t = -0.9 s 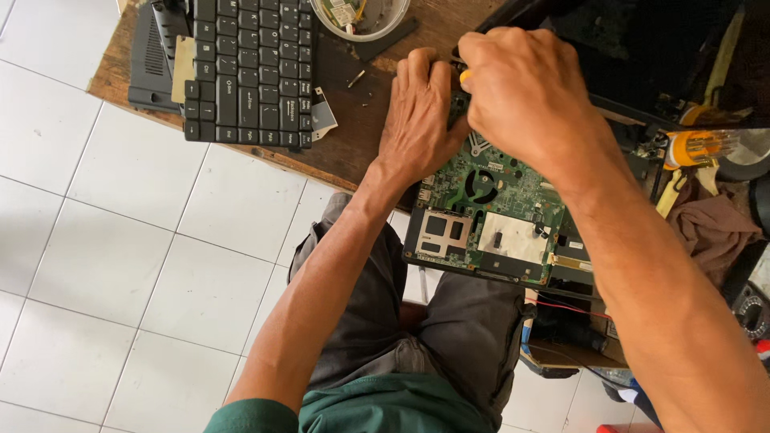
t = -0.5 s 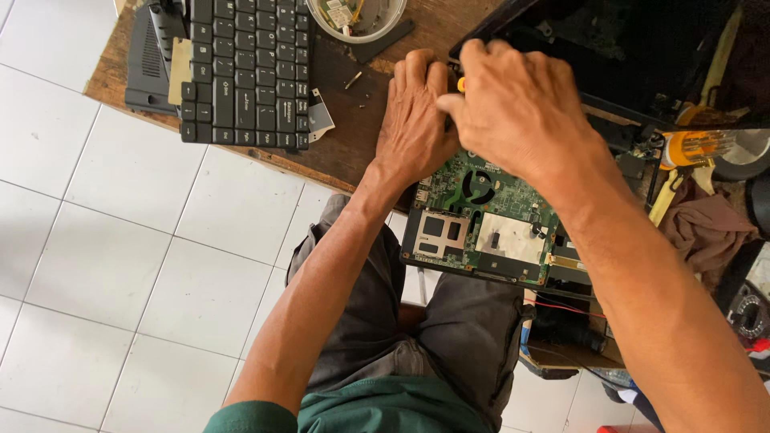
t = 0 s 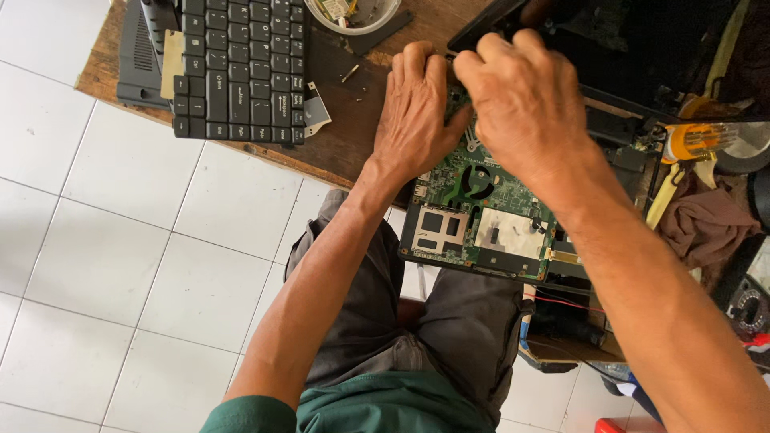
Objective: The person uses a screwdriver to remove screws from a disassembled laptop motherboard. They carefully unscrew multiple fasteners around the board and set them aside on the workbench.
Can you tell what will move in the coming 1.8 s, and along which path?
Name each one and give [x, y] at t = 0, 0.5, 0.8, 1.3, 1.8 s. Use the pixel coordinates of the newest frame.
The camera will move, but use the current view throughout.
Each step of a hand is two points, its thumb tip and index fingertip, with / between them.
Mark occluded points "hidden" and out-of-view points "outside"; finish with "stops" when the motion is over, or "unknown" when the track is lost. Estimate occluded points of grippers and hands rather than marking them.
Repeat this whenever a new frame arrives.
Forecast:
yellow and red screwdriver: [468, 84] [475, 90] [503, 103] [560, 208] [540, 244]
left hand: [465, 108]/[444, 80] [469, 106]/[445, 83] [473, 106]/[448, 70] [520, 166]/[523, 150] [550, 232]/[553, 238]
right hand: [494, 83]/[484, 86] [477, 74]/[502, 69] [521, 87]/[522, 93] [576, 214]/[575, 196] [543, 255]/[540, 233]

